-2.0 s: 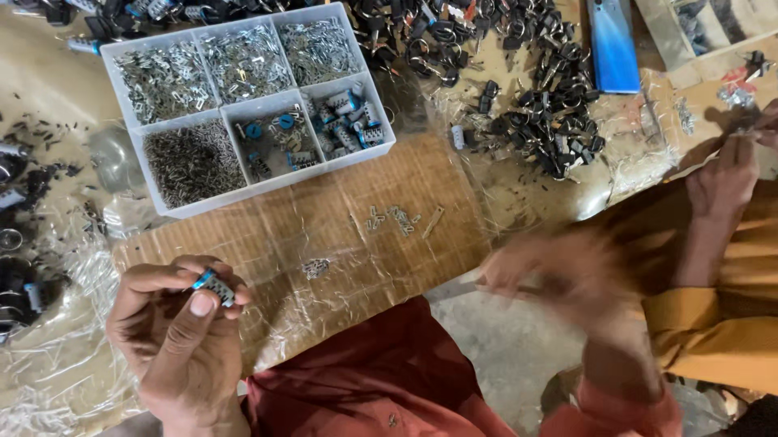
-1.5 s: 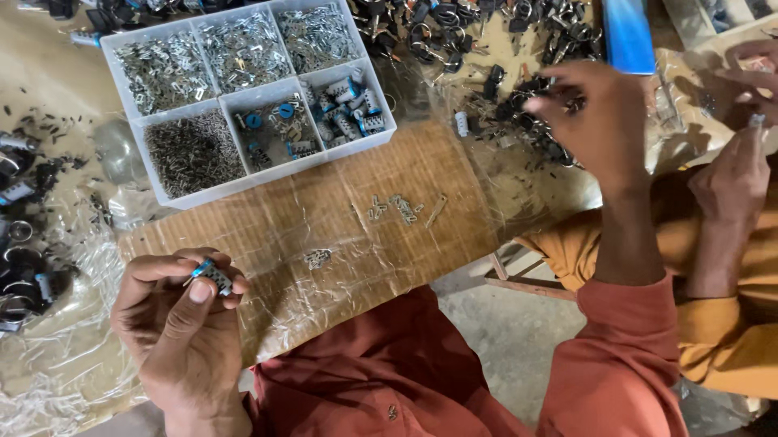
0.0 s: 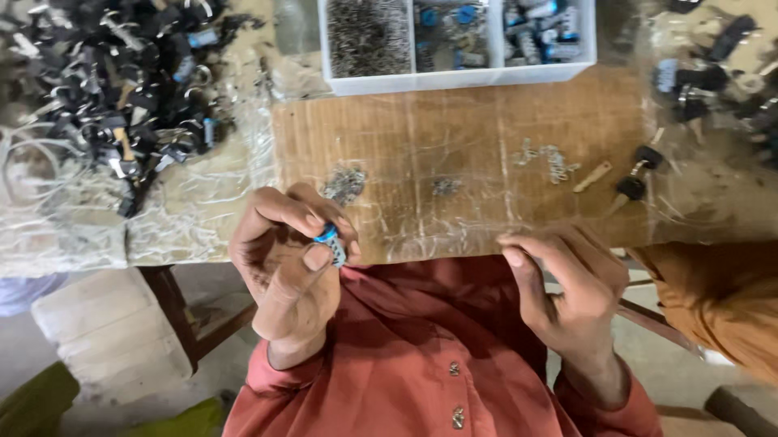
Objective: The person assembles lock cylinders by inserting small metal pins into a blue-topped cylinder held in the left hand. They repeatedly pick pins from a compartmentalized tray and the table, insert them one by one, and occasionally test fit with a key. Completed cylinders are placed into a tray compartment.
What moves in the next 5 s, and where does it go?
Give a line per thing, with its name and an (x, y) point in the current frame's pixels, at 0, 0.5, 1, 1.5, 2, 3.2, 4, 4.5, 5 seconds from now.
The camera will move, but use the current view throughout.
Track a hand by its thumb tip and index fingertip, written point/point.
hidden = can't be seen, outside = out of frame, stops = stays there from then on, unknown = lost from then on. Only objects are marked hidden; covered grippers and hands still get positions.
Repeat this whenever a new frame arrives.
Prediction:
blue-topped lock cylinder: (332, 244) (393, 294) (461, 276) (387, 291) (382, 271) (418, 313) (437, 293) (469, 275) (469, 269)
left hand: (314, 250)/(312, 236) (389, 291)/(393, 277) (450, 274)/(457, 257) (392, 300)/(382, 289) (370, 273)/(372, 257) (415, 311)/(409, 297) (427, 288)/(433, 275) (457, 277)/(467, 257) (460, 274)/(467, 254)
right hand: (507, 244)/(510, 239) (472, 259)/(473, 254) (485, 264)/(477, 262) (397, 279)/(388, 243) (435, 258)/(438, 251) (536, 239)/(565, 192) (554, 230)/(548, 228) (549, 259)/(557, 257) (481, 258)/(484, 258)

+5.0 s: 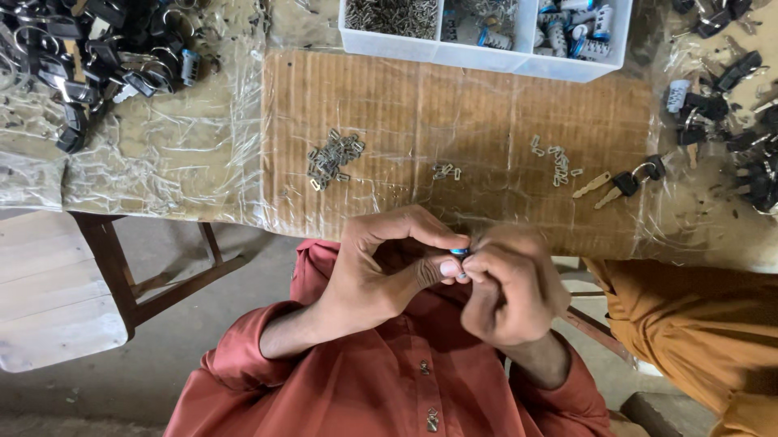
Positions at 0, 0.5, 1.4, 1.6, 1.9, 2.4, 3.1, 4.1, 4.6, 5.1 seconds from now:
blue-topped lock cylinder: (461, 262) (428, 262) (468, 277) (489, 309) (505, 322) (498, 286) (479, 279) (447, 243) (463, 332) (462, 264)
black-headed keys on a ring: (639, 175) (639, 175) (639, 175) (639, 175) (639, 175) (639, 175) (639, 175) (639, 175) (639, 175) (660, 221)
left hand: (449, 266)/(461, 246) (424, 270)/(422, 250) (460, 287)/(466, 265) (481, 319)/(490, 298) (492, 340)/(510, 321) (484, 293)/(495, 273) (475, 288)/(480, 265) (436, 254)/(442, 224) (441, 334)/(463, 322) (453, 272)/(466, 245)
right hand: (474, 252)/(478, 252) (442, 247)/(456, 215) (492, 275)/(490, 280) (512, 305)/(514, 309) (503, 317)/(528, 315) (526, 253)/(528, 253) (499, 278)/(500, 281) (484, 271)/(490, 257) (480, 300)/(497, 288) (625, 204)/(655, 200)

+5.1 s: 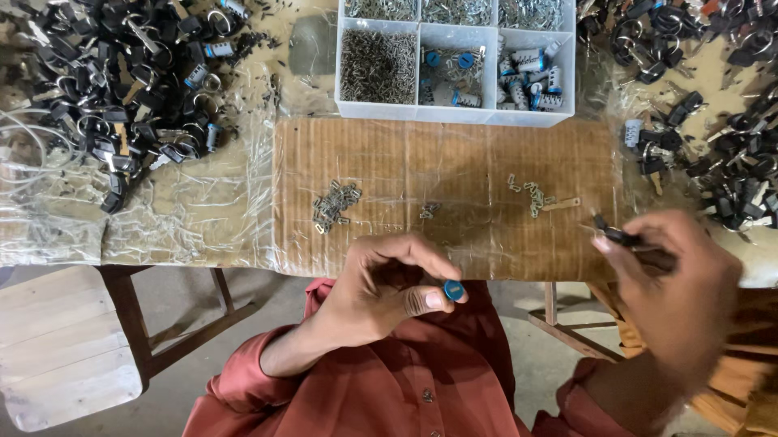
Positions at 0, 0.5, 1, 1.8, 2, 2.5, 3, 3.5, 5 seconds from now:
blue-topped lock cylinder: (453, 291) (473, 296) hidden hidden hidden hidden hidden hidden hidden
blue-topped lock cylinder: hidden hidden hidden (551, 92) (516, 88) (386, 239) (373, 219) (382, 197) (389, 227)
black-headed keys on a ring: (632, 243) (531, 303) hidden hidden hidden hidden hidden hidden hidden
left hand: (446, 300)/(455, 274) (471, 296)/(476, 288) (465, 329)/(491, 308) (426, 297)/(443, 290) (406, 264)/(418, 242) (376, 246)/(379, 221) (360, 224)/(365, 203) (370, 202)/(374, 177) (378, 229)/(378, 210)
right hand: (602, 229)/(629, 224) (515, 306)/(536, 299) (554, 326)/(569, 324) (565, 97)/(544, 87) (518, 88)/(516, 84) (394, 70)/(400, 64) (390, 37)/(399, 35) (422, 138)/(416, 121) (375, 76)/(386, 72)

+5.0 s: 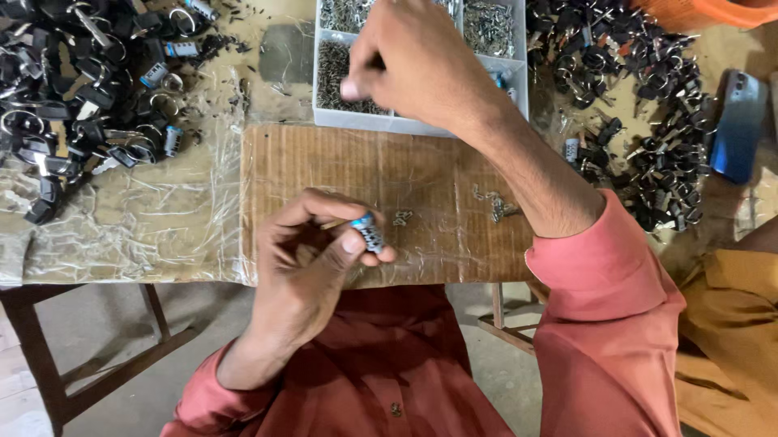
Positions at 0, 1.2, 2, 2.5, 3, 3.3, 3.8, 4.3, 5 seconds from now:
blue-topped lock cylinder: (370, 233) (372, 206) (372, 210) (374, 207) (381, 207) (376, 209) (338, 186) (340, 187) (380, 199)
left hand: (359, 235)/(359, 217) (367, 216)/(362, 189) (369, 218)/(364, 196) (373, 214)/(367, 196) (382, 215)/(370, 194) (376, 219)/(368, 195) (329, 196)/(325, 170) (332, 196)/(330, 171) (376, 209)/(368, 180)
right hand: (347, 88)/(358, 85) (386, 189)/(397, 158) (387, 191)/(397, 163) (387, 194)/(392, 179) (403, 199)/(420, 177) (393, 205)/(406, 188) (351, 83)/(363, 77) (353, 91)/(360, 79) (407, 187)/(420, 161)

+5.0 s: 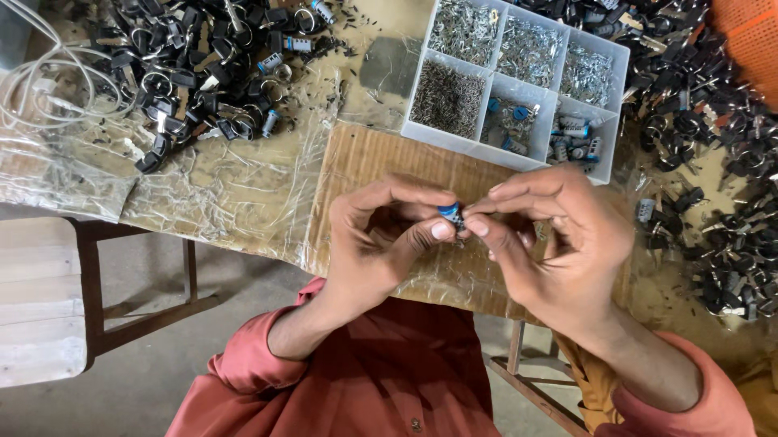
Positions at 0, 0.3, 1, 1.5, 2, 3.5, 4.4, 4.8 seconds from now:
blue-topped lock cylinder: (452, 217) (447, 233) (424, 239) (420, 237) (410, 234) (409, 286) (473, 337) (448, 385)
black-headed keys on a ring: hidden hidden hidden (732, 234) (627, 261) stops
left hand: (446, 226)/(445, 197) (432, 238)/(439, 214) (415, 233)/(421, 219) (410, 230)/(415, 216) (400, 228)/(408, 216) (396, 281)/(403, 270) (458, 336)/(472, 322) (433, 366)/(455, 357)
right hand: (484, 213)/(505, 190) (485, 250)/(491, 222) (694, 245)/(708, 228) (742, 248)/(758, 256) (605, 315)/(618, 307) (444, 309)/(460, 262) (484, 332)/(492, 334) (448, 369)/(480, 335)

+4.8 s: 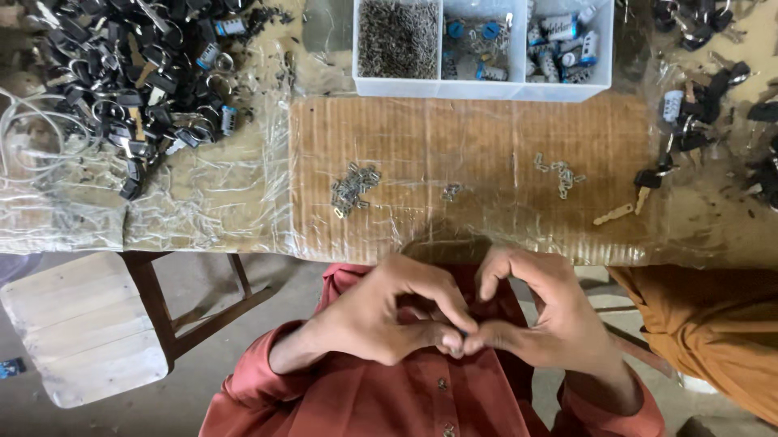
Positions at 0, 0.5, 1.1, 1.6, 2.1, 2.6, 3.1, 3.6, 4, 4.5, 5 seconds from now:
blue-topped lock cylinder: (459, 344) (446, 268) (405, 322) (364, 271) (432, 267) (470, 292) (466, 308) (430, 271) (458, 256) (410, 254) (481, 259)
left hand: (443, 327)/(461, 316) (434, 267)/(442, 250) (397, 317)/(403, 303) (353, 272)/(356, 259) (425, 272)/(431, 250) (464, 300)/(472, 280) (464, 318)/(472, 303) (426, 268)/(427, 252) (447, 263)/(451, 239) (400, 256)/(402, 238) (472, 264)/(479, 239)
right hand: (459, 327)/(487, 288) (483, 270)/(489, 268) (403, 309)/(424, 261) (425, 272)/(425, 270) (488, 268)/(488, 266) (480, 286)/(488, 288) (482, 312)/(493, 297) (472, 266)/(464, 256) (503, 249)/(504, 240) (461, 235)/(468, 177) (550, 266)/(553, 269)

